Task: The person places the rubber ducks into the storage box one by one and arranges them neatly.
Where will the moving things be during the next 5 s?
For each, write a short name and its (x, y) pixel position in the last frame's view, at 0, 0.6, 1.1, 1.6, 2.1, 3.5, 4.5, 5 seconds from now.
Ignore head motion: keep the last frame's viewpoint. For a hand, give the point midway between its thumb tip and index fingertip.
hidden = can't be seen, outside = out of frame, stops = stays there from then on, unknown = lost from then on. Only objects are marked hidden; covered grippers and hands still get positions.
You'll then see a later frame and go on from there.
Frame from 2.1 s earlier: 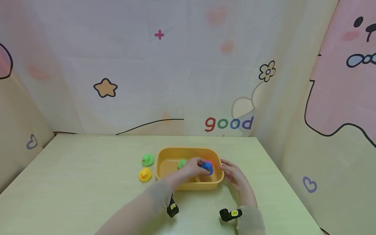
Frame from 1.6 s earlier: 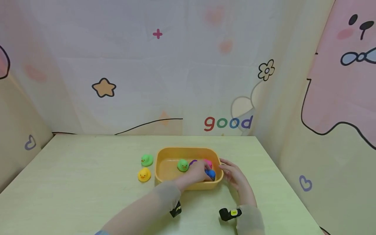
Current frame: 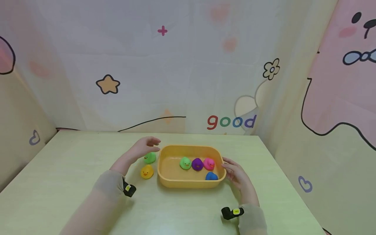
green rubber duck: (150, 158) (150, 158) (150, 158) (149, 157) (149, 157) (142, 148) (173, 149) (191, 163)
left hand: (164, 143) (152, 149) (154, 153) (155, 155) (156, 154) (150, 145) (177, 147) (195, 160)

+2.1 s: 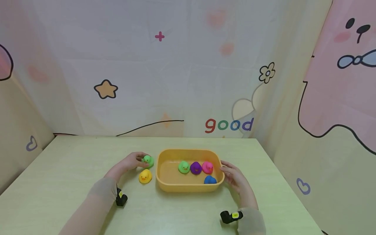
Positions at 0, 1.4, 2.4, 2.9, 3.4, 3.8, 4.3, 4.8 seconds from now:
green rubber duck: (147, 161) (140, 152) (171, 153) (190, 167) (196, 173) (199, 178) (199, 180) (197, 180)
left hand: (154, 158) (148, 149) (175, 151) (193, 163) (200, 171) (202, 175) (200, 176) (196, 175)

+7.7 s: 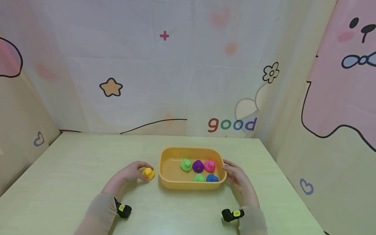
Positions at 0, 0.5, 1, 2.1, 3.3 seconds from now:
yellow rubber duck: (149, 174) (146, 169) (141, 163) (161, 153) (188, 175)
left hand: (156, 171) (154, 166) (150, 161) (168, 151) (191, 171)

